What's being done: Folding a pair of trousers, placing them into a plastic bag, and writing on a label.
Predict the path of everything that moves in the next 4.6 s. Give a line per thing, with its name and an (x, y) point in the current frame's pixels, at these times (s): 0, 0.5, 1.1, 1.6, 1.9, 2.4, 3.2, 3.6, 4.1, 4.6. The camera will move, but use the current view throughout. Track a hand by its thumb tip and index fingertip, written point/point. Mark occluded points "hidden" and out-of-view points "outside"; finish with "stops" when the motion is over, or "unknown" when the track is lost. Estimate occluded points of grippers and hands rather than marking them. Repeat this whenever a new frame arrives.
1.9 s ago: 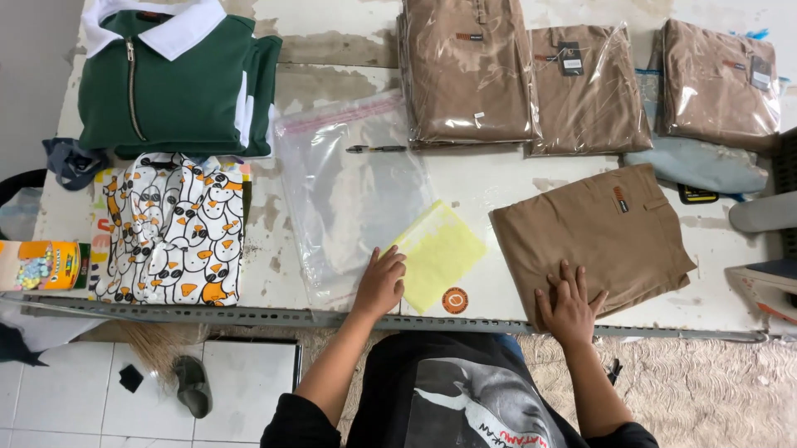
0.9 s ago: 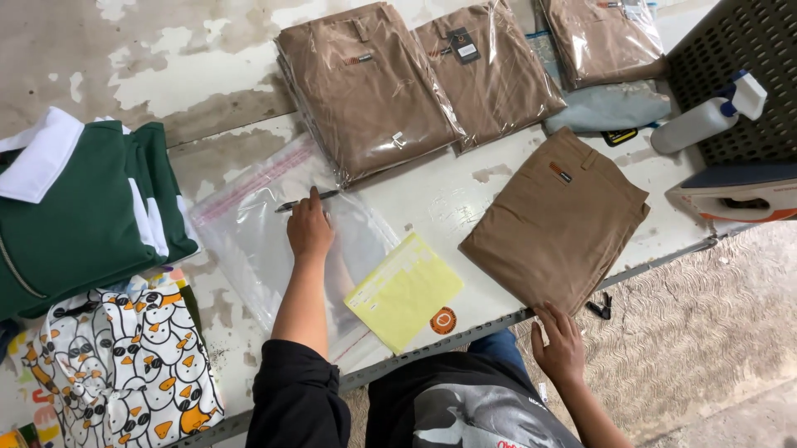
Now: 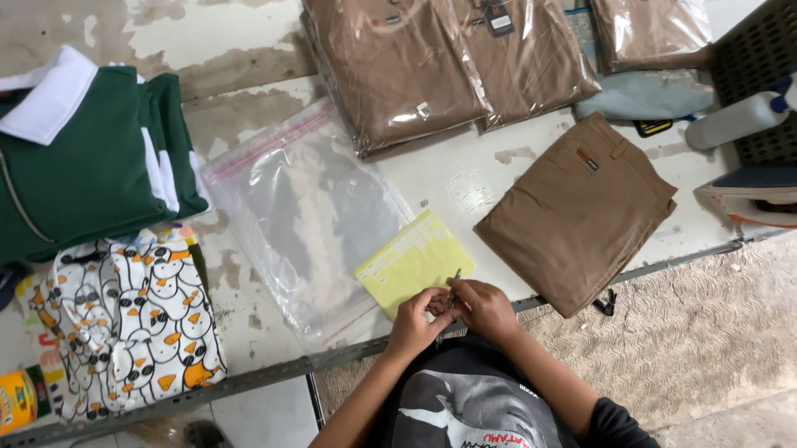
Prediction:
black pen: (453, 289) (490, 267) (489, 279) (500, 279) (485, 265) (473, 272) (478, 264) (471, 260) (473, 260) (473, 270)
yellow label sheet: (415, 264) (435, 275) stops
left hand: (453, 307)/(444, 294) (435, 300)/(423, 277) (439, 294)/(442, 257) stops
right hand: (457, 295)/(447, 281) (474, 256)/(464, 256) (469, 257)/(467, 250) (484, 259)/(488, 275) (485, 262)/(469, 256) (453, 264)/(459, 261) (475, 252)/(474, 269) (456, 257)/(469, 262) (461, 253)/(458, 246) (453, 259)/(458, 259)

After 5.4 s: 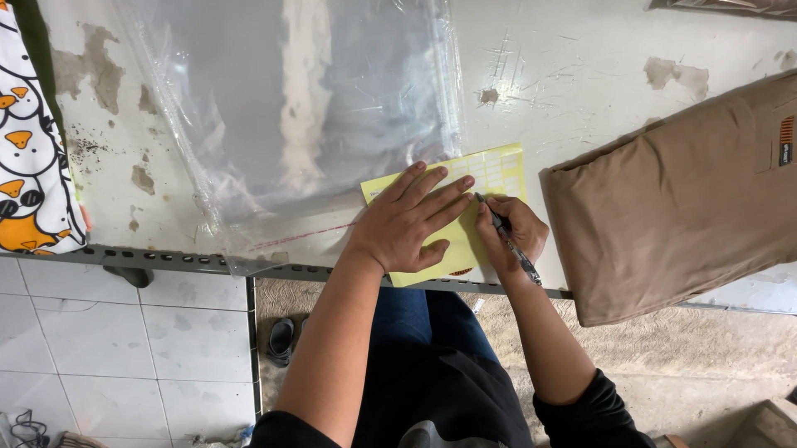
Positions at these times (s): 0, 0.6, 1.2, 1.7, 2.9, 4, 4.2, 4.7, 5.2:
black pen: (508, 239) (507, 242) (512, 240) (513, 242) (530, 238) (594, 288) (596, 334) (698, 411) (762, 399)
yellow label sheet: (448, 214) (448, 214) (448, 214) (448, 214) (448, 214) (454, 220) (456, 221) (468, 233) (468, 233)
right hand: (484, 204)/(489, 211) (482, 206)/(487, 216) (489, 206)/(494, 215) (489, 206)/(493, 216) (504, 205)/(507, 217) (533, 276)/(538, 309) (537, 315)/(557, 362) (627, 390)/(661, 432) (655, 364)/(679, 388)

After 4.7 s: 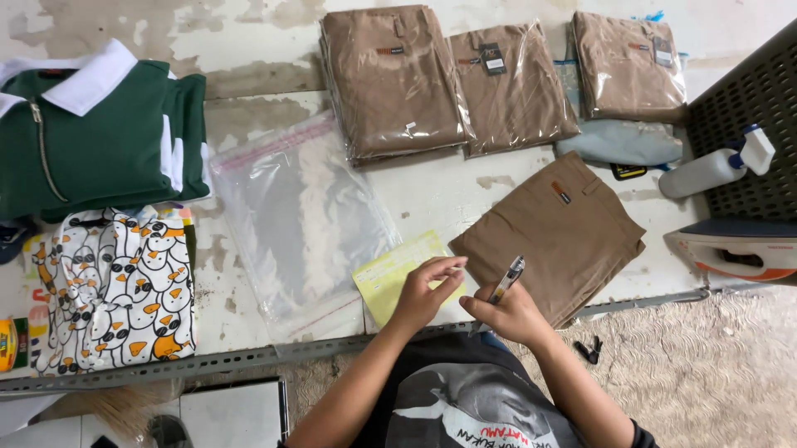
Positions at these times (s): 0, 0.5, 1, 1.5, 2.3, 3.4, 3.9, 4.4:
black pen: (497, 295) (520, 280) (512, 291) (510, 294) (511, 291) (515, 292) (504, 290) (474, 287)
left hand: (463, 275)/(464, 259) (529, 259)/(534, 226) (521, 265)/(525, 236) (520, 265)/(528, 240) (522, 267)/(528, 239) (522, 285)/(535, 279) (512, 277)/(516, 304) (481, 270)/(479, 293)
right hand: (464, 297)/(490, 314) (495, 296)/(510, 303) (489, 299)/(499, 306) (492, 306)/(503, 312) (480, 301)/(496, 311) (482, 300)/(508, 305) (479, 299)/(504, 308) (468, 312)/(489, 310)

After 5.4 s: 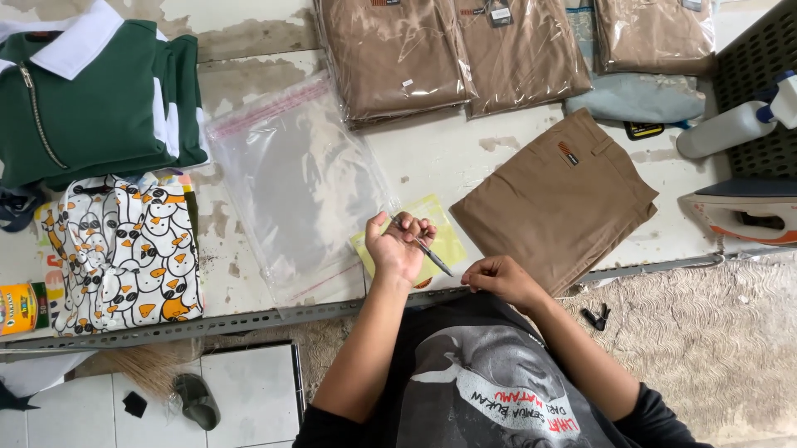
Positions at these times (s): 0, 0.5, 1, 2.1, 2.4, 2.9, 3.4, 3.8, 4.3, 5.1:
black pen: (422, 246) (310, 244) (311, 231) stops
yellow label sheet: (411, 241) (411, 241) (406, 244) (439, 241) stops
clear plastic bag: (301, 187) (301, 187) (301, 187) (301, 187) (301, 187) (301, 187) (299, 186) (300, 189) (316, 223) (363, 280)
left hand: (381, 213)/(401, 227) (334, 241)/(310, 212) (412, 241)/(403, 217) (422, 244)/(425, 229) (367, 282)/(363, 274) (353, 272)/(343, 247) (334, 263)/(336, 282) (351, 266)/(340, 253) (338, 291)/(335, 286) (412, 261)/(399, 262)
right hand: (467, 280)/(463, 281) (480, 280)/(480, 283) (444, 269)/(443, 261) (541, 277)/(536, 251) stops

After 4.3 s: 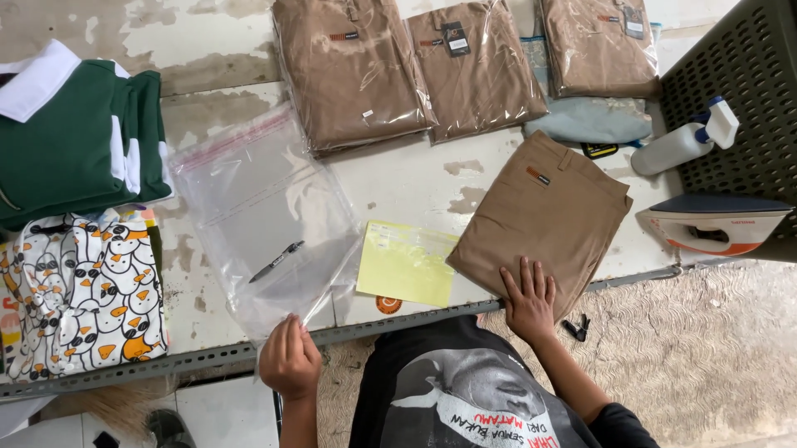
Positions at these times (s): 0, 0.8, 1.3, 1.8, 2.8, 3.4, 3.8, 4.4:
clear plastic bag: (274, 255) (304, 316) (375, 268) (394, 241) (516, 215) (546, 207) stops
left hand: (298, 323)/(296, 318) (347, 302)/(335, 302) (431, 396)/(418, 371) (343, 260)/(352, 253) (404, 223)/(392, 205) (478, 226)/(473, 209) (473, 215)/(470, 212) (479, 218)/(474, 212)
right hand: (505, 300)/(503, 268) (411, 259)/(382, 289) (430, 238)/(417, 198) (470, 251)/(468, 236) (584, 264)/(577, 266) (591, 269)/(594, 269) stops

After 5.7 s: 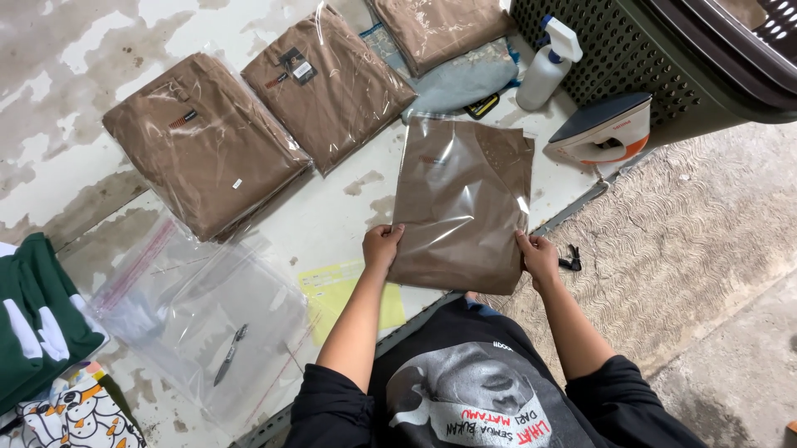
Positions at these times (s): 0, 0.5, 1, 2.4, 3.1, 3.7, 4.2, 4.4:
folded brown trousers: (462, 204) (463, 205) (458, 216) (291, 303) (372, 236) (359, 264) (362, 266) (395, 237)
clear plastic bag: (461, 192) (461, 195) (460, 198) (290, 325) (213, 351) (233, 332) stops
left hand: (402, 225)/(396, 228) (402, 219)/(399, 230) (412, 218)/(400, 207) (290, 280)/(314, 248) (123, 367)/(136, 312) outside (321, 317)/(324, 319) (326, 307)/(326, 314)
right hand: (518, 228)/(520, 237) (511, 223)/(515, 233) (500, 221)/(500, 218) (252, 404)/(289, 298) (423, 252)/(417, 228) (353, 298)/(344, 267) (414, 243)/(410, 238) (498, 201)/(499, 195)

